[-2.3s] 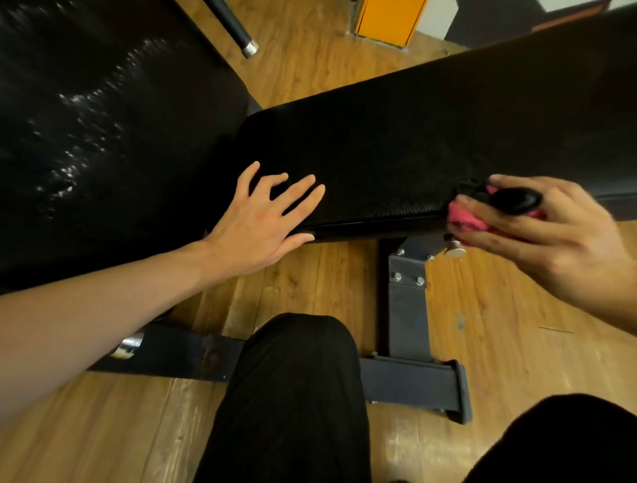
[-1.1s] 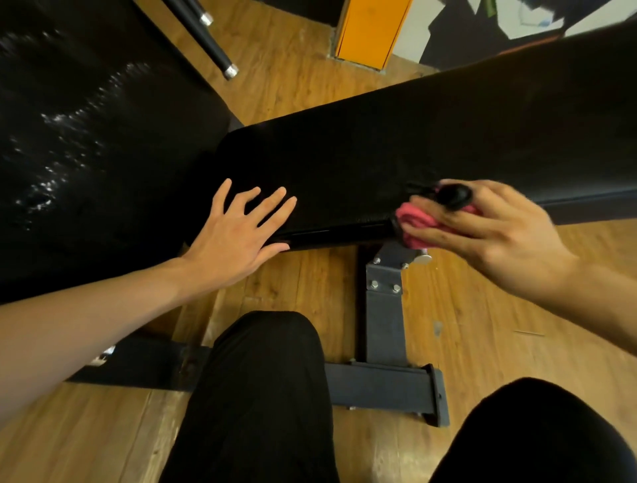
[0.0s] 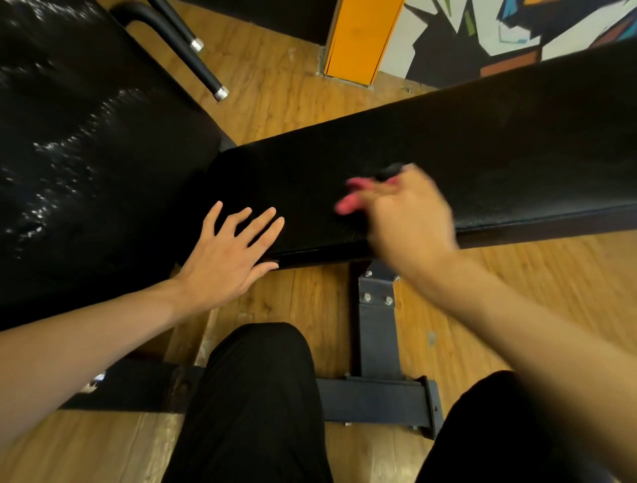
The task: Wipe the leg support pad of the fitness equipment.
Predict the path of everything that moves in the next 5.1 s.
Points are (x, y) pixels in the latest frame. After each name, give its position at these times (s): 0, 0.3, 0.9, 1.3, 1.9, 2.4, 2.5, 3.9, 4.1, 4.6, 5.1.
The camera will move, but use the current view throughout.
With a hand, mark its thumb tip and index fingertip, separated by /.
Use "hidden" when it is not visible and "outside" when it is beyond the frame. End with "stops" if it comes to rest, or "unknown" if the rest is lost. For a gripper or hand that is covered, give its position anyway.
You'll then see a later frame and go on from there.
pink and black cleaning cloth: (368, 190) (441, 173) (424, 220) (387, 253) (375, 241) (435, 228) (481, 220) (511, 204) (456, 212) (452, 200) (520, 159)
left hand: (270, 261)/(271, 217) (270, 261)/(270, 218) (272, 262)/(272, 220) (273, 261)/(272, 218) (274, 260)/(273, 215) (356, 260)/(348, 204) (384, 252)/(380, 198) (389, 242)/(386, 195) (386, 243)/(384, 195) (389, 242)/(384, 196) (393, 241)/(386, 197)
right hand: (378, 210)/(359, 209) (433, 194)/(416, 179) (427, 236)/(403, 216) (418, 261)/(386, 246) (398, 244)/(365, 231) (457, 240)/(424, 210) (495, 231)/(470, 202) (510, 207)/(477, 201) (465, 227)/(442, 205) (456, 206)/(434, 199) (518, 182)/(481, 177)

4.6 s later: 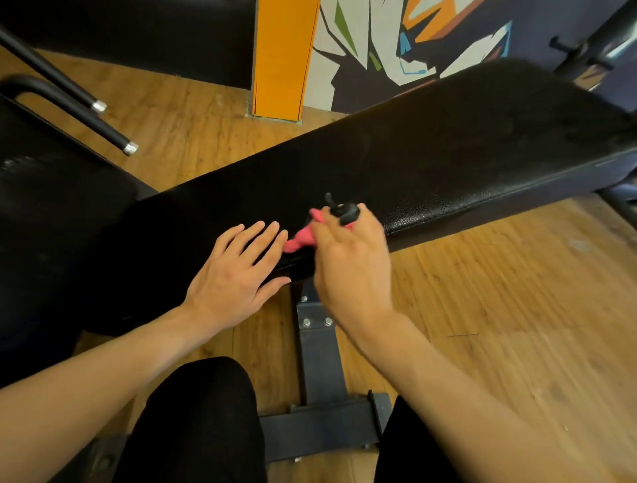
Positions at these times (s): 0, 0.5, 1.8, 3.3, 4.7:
pink and black cleaning cloth: (318, 226) (371, 183) (357, 147) (353, 202) (456, 214)
right hand: (319, 231)/(307, 227) (373, 202)/(347, 202) (366, 163)/(360, 137) (381, 228)/(354, 199) (475, 233)/(446, 212)

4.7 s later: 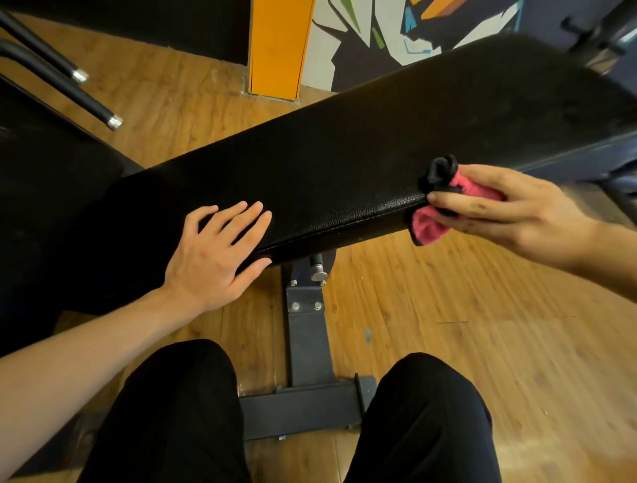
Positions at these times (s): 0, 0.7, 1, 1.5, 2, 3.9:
pink and black cleaning cloth: (445, 197) (427, 202) (335, 226) (480, 191) (417, 207) (572, 158)
left hand: (264, 249)/(259, 207) (264, 250)/(258, 207) (266, 252)/(257, 207) (357, 224)/(358, 173) (356, 224)/(362, 181) (357, 223)/(357, 178)
right hand: (463, 217)/(434, 195) (448, 212)/(420, 203) (357, 244)/(332, 236) (496, 201)/(471, 188) (437, 213)/(415, 207) (561, 190)/(558, 155)

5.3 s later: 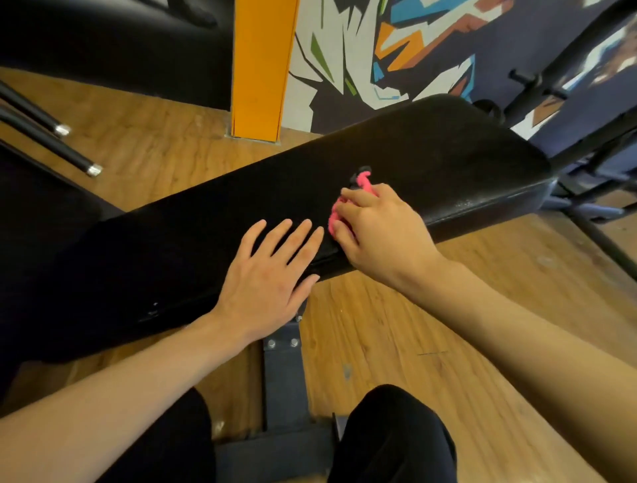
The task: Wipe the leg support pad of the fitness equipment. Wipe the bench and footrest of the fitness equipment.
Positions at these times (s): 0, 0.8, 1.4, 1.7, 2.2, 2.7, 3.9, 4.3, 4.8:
pink and black cleaning cloth: (351, 197) (278, 228) (210, 270) (147, 285) (339, 218) (296, 229) outside outside (589, 1)
left hand: (311, 269)/(311, 227) (157, 325)/(134, 283) (147, 338)/(124, 287) (134, 341)/(109, 287) (251, 305)/(235, 243) (270, 283)/(247, 237) outside outside outside
right hand: (338, 222)/(337, 216) (273, 262)/(264, 236) (246, 300)/(203, 276) (167, 325)/(135, 296) (338, 256)/(325, 228) (296, 265)/(284, 233) outside outside outside/(588, 10)

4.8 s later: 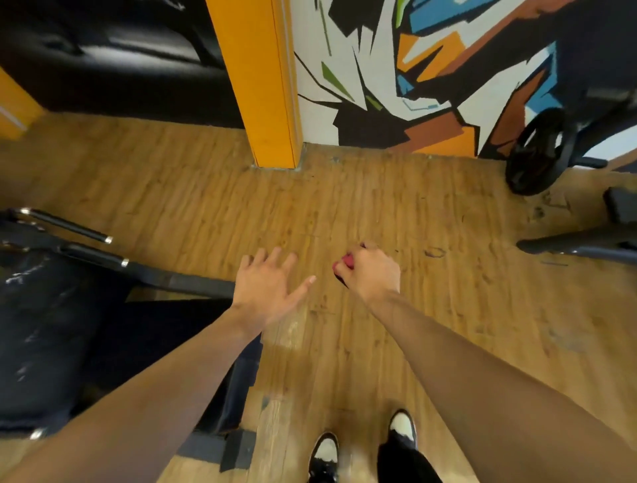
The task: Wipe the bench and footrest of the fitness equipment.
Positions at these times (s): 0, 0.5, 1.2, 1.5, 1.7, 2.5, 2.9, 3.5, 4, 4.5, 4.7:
pink and black cleaning cloth: (347, 263) (300, 173) (170, 234) (164, 275) (197, 273) (230, 306) (245, 302) (246, 301) (229, 304) (230, 301) (202, 302)
left hand: (313, 276)/(289, 259) (292, 184)/(264, 196) (186, 240)/(168, 265) (185, 265)/(177, 298) (209, 272)/(206, 308) (247, 297)/(235, 331) (253, 291)/(233, 329) (252, 292)/(237, 324) (240, 295)/(238, 322) (239, 295)/(239, 321) (235, 296)/(232, 318)
right hand: (342, 262)/(349, 269) (295, 173)/(304, 173) (165, 235)/(168, 231) (160, 278)/(160, 274) (193, 276)/(193, 274) (239, 305)/(234, 304) (251, 303)/(253, 301) (248, 303)/(251, 299) (232, 306)/(231, 303) (233, 303)/(233, 302) (203, 305)/(203, 304)

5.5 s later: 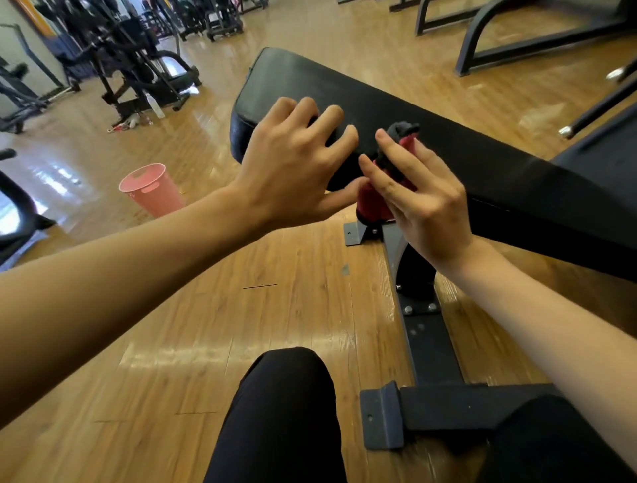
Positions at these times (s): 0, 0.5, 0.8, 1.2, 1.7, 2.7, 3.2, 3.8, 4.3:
pink and black cleaning cloth: (386, 174) (408, 180) (422, 183) (443, 192) (449, 195) (463, 199) (486, 209) (431, 192) (479, 208)
left hand: (366, 171)/(337, 122) (361, 166)/(340, 120) (360, 166)/(360, 122) (361, 171)/(370, 132) (351, 190)/(409, 155) (353, 184)/(407, 154) (356, 185)/(409, 152) (357, 185)/(405, 149) (418, 201)/(458, 162)
right hand: (380, 177)/(372, 151) (408, 190)/(395, 174) (412, 191)/(397, 175) (438, 200)/(428, 184) (439, 207)/(428, 190) (448, 205)/(443, 185) (476, 214)/(470, 199) (432, 198)/(415, 183) (485, 209)/(463, 201)

